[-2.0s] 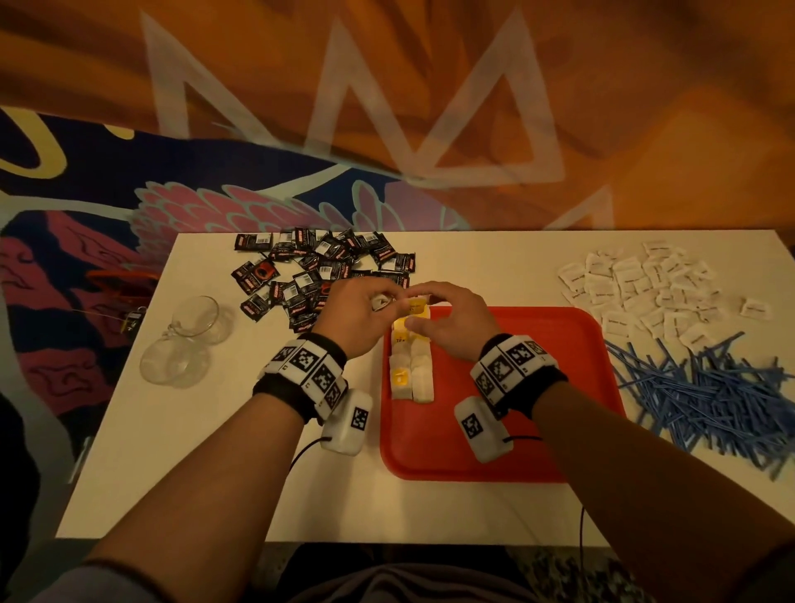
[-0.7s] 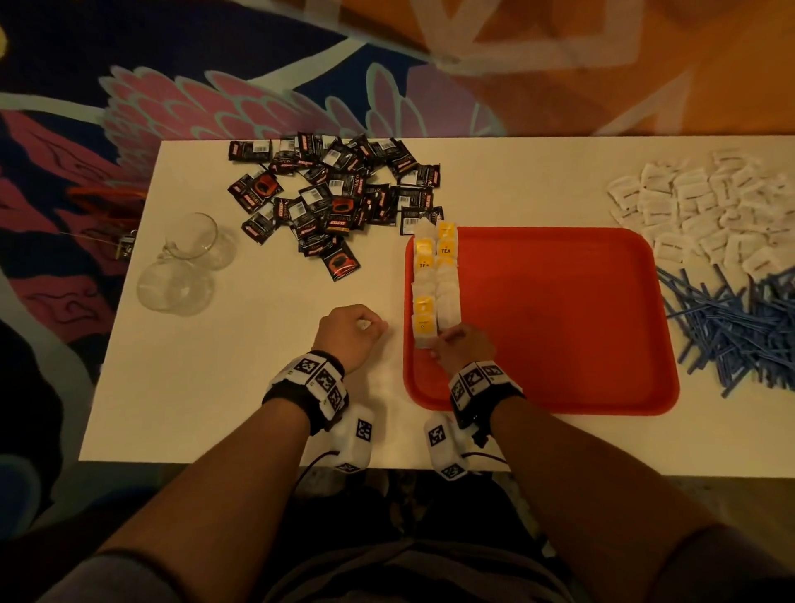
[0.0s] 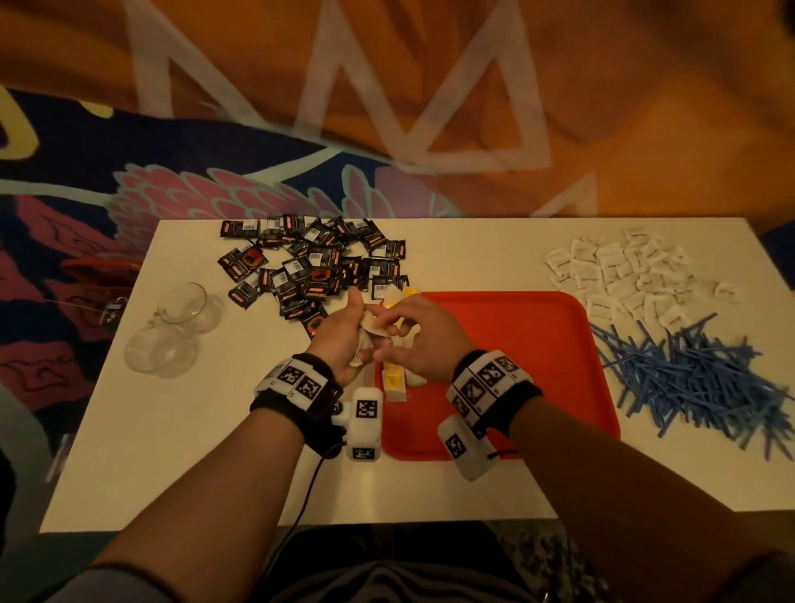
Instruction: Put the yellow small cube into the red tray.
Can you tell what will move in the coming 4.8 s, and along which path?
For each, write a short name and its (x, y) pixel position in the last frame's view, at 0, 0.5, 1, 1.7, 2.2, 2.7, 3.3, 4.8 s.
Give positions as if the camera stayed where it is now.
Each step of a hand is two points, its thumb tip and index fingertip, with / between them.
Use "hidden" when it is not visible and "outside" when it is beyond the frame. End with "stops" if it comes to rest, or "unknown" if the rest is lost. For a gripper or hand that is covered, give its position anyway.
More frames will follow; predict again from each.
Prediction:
white tea bag: (374, 326) (397, 304) (403, 306) (419, 388) stops
white tea bag: hidden hidden hidden hidden hidden hidden (371, 329) (398, 313)
left hand: (351, 285)/(387, 316) (387, 289)/(388, 287) (391, 286)/(393, 289) (386, 399)/(388, 389) (394, 407)/(396, 391) (369, 351)/(376, 366) (357, 287)/(386, 309) (390, 298)/(392, 297)
right hand: (374, 355)/(376, 329) (399, 298)/(399, 299) (409, 313)/(414, 315) (424, 391)/(428, 388) (426, 386)/(430, 382) (430, 368)/(431, 364) (384, 348)/(367, 320) (398, 323)/(403, 322)

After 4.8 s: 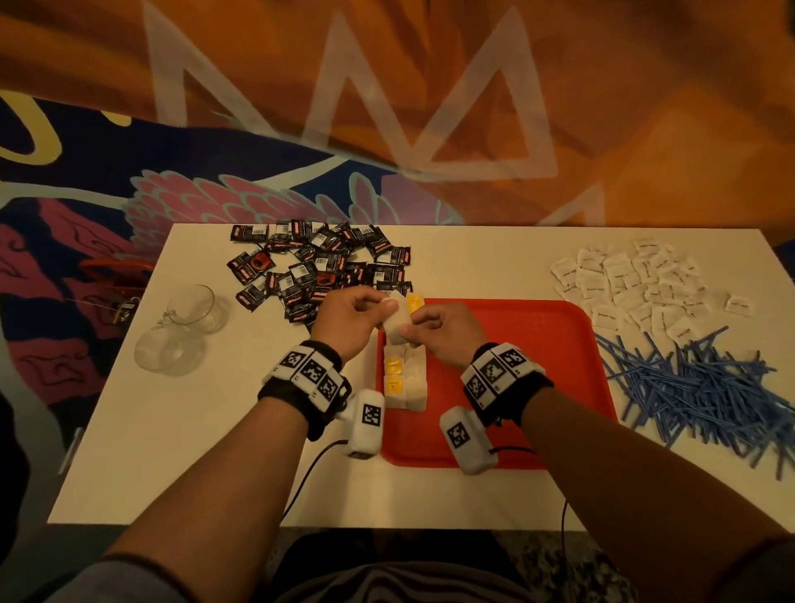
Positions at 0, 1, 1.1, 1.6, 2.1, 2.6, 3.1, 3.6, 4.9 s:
white tea bag: (396, 318) (394, 411) stops
white tea bag: hidden hidden hidden (348, 374) (383, 320) (398, 325) (399, 309) (413, 367) (416, 410)
left hand: (390, 303)/(392, 303) (343, 378)/(344, 382) (344, 376)/(345, 382) (332, 330)/(366, 348) (373, 330)/(385, 319) (391, 311)/(397, 308) (384, 300)/(390, 300) (382, 358)/(387, 360) (373, 405)/(378, 390)
right hand: (397, 329)/(402, 328) (403, 414)/(410, 414) (405, 413)/(411, 413) (367, 381)/(375, 369) (394, 331)/(394, 331) (405, 331)/(402, 332) (398, 315)/(397, 317) (414, 373)/(421, 368) (428, 395)/(433, 391)

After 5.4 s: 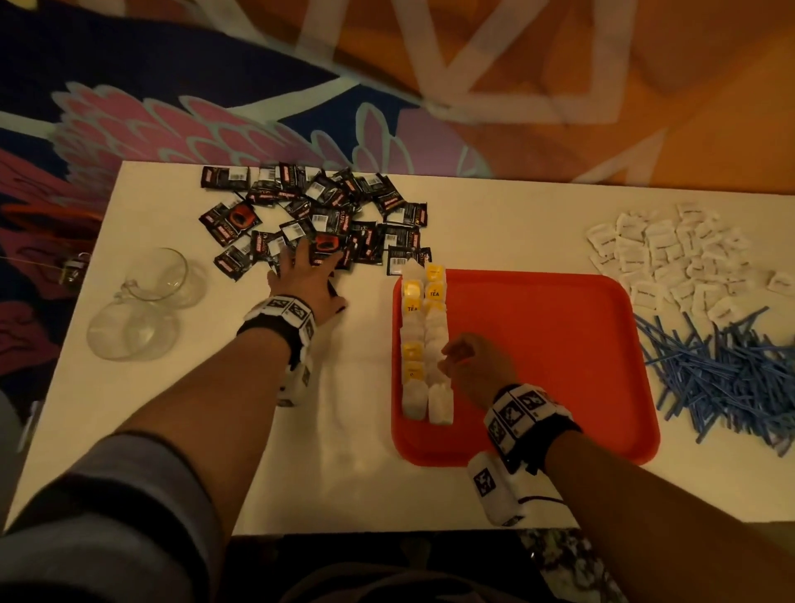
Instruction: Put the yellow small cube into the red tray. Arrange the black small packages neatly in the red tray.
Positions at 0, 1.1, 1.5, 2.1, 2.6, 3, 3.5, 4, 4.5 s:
bunch of black sachets: (308, 252) (272, 298) (265, 299) (239, 317) (223, 343) (274, 321) (370, 337) (458, 375) (435, 389)
left hand: (343, 303)/(337, 253) (299, 299)/(292, 305) (304, 311)/(289, 309) (272, 333)/(254, 313) (266, 363)/(259, 337) (325, 330)/(319, 303) (402, 313)/(412, 300) (426, 348)/(431, 313) (405, 341)/(413, 322)
right hand: (439, 359)/(442, 352) (304, 318)/(302, 314) (311, 341)/(307, 327) (314, 369)/(335, 319) (321, 340)/(333, 314) (301, 327)/(314, 298) (369, 283)/(368, 256) (423, 254)/(420, 272) (459, 264)/(444, 241)

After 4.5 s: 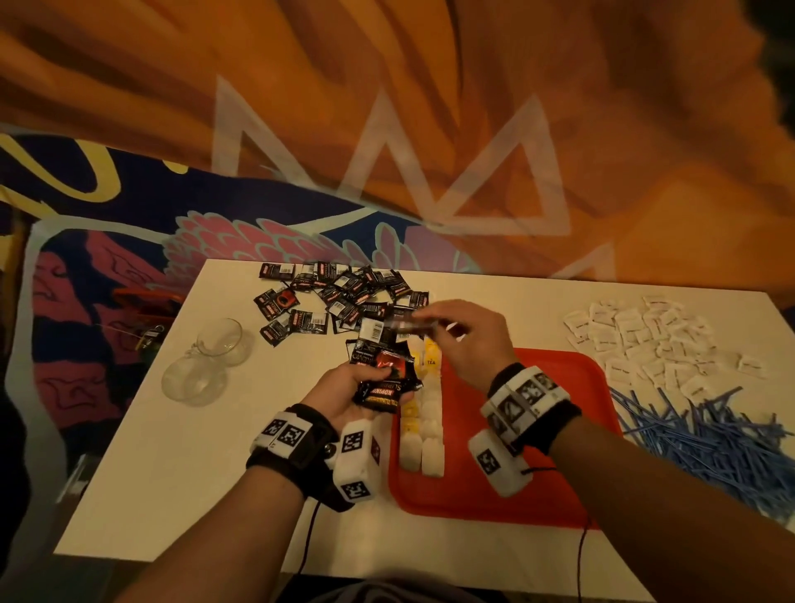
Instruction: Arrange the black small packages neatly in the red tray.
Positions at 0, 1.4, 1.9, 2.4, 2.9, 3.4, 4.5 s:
bunch of black sachets: (383, 367) (418, 345) (428, 353) (405, 356) (358, 367) (358, 374) (429, 356)
black coffee sachet: hidden (469, 350) (460, 362) (443, 365) (456, 352) (454, 351) hidden
left hand: (391, 378)/(400, 369) (436, 353)/(432, 342) (446, 348)/(441, 344) (423, 347)/(415, 346) (376, 365)/(370, 366) (378, 371)/(370, 372) (440, 331)/(451, 330)
right hand: (427, 324)/(416, 308) (467, 347)/(478, 346) (454, 353)/(458, 350) (454, 364)/(454, 365) (463, 356)/(469, 354) (467, 354)/(472, 351) (413, 391)/(403, 327)

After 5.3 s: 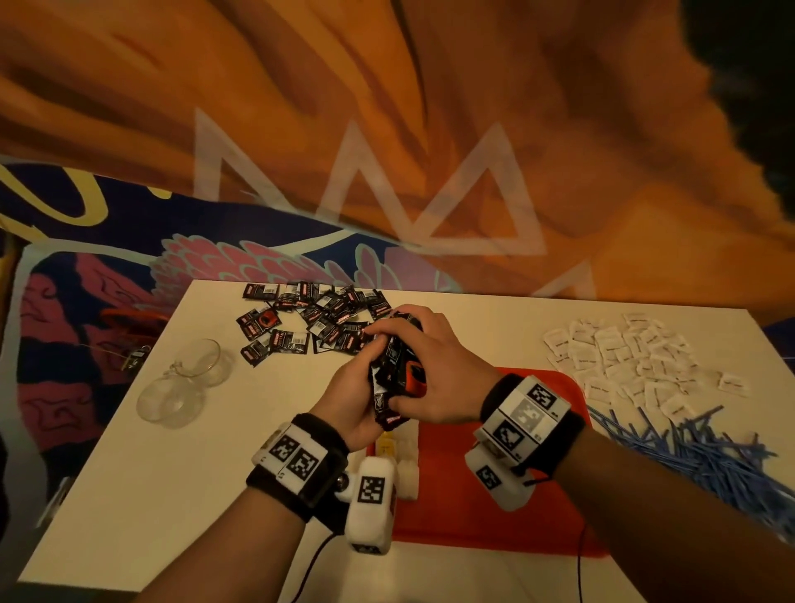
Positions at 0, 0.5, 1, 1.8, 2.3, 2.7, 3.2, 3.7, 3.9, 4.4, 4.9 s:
bunch of black sachets: (395, 375) (396, 377) (396, 369) (405, 383) (397, 364) (385, 370) (363, 362) (366, 355) (379, 353) (435, 358) (424, 387)
black coffee sachet: hidden hidden hidden hidden hidden hidden hidden (349, 350) (381, 348) (497, 340) (472, 364)
left hand: (386, 333)/(421, 333) (375, 311)/(430, 331) (402, 343)/(427, 342) (416, 378)/(436, 374) (406, 364)/(428, 365) (392, 341)/(424, 346) (366, 338)/(401, 341) (372, 336)/(393, 339) (391, 346)/(402, 318) (453, 322)/(450, 332) (440, 334)/(446, 363)
right hand: (388, 402)/(368, 327) (376, 436)/(370, 316) (372, 416)/(368, 318) (422, 334)/(416, 326) (390, 358)/(397, 300) (376, 410)/(362, 326) (347, 397)/(344, 316) (360, 349)/(399, 314) (392, 352)/(418, 359) (478, 350)/(487, 344) (461, 376)/(461, 374)

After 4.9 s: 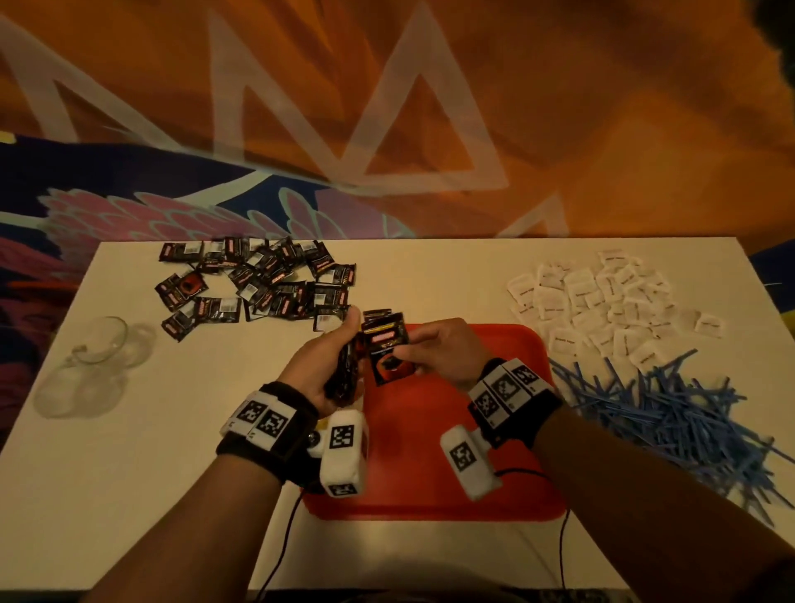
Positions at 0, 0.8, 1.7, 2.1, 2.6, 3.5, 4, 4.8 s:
bunch of black sachets: (345, 370) (275, 384) (282, 382) (304, 368) (331, 351) (327, 339) (320, 369) (264, 390)
black coffee sachet: (389, 348) (409, 331) (410, 334) (402, 324) stops
black coffee sachet: hidden hidden hidden (325, 366) (359, 350) (364, 338) (358, 369) (382, 348)
left hand: (361, 305)/(374, 337) (285, 375)/(300, 363) (290, 373)/(297, 355) (311, 356)/(311, 347) (348, 341)/(351, 335) (354, 333)/(351, 336) (350, 338)/(351, 343) (286, 364)/(288, 363)
right hand: (396, 350)/(397, 346) (416, 331)/(423, 328) (421, 337)/(424, 332) (405, 337)/(409, 339) (361, 352)/(367, 340) (373, 319)/(376, 315) (368, 366)/(373, 368) (393, 344)/(398, 343)

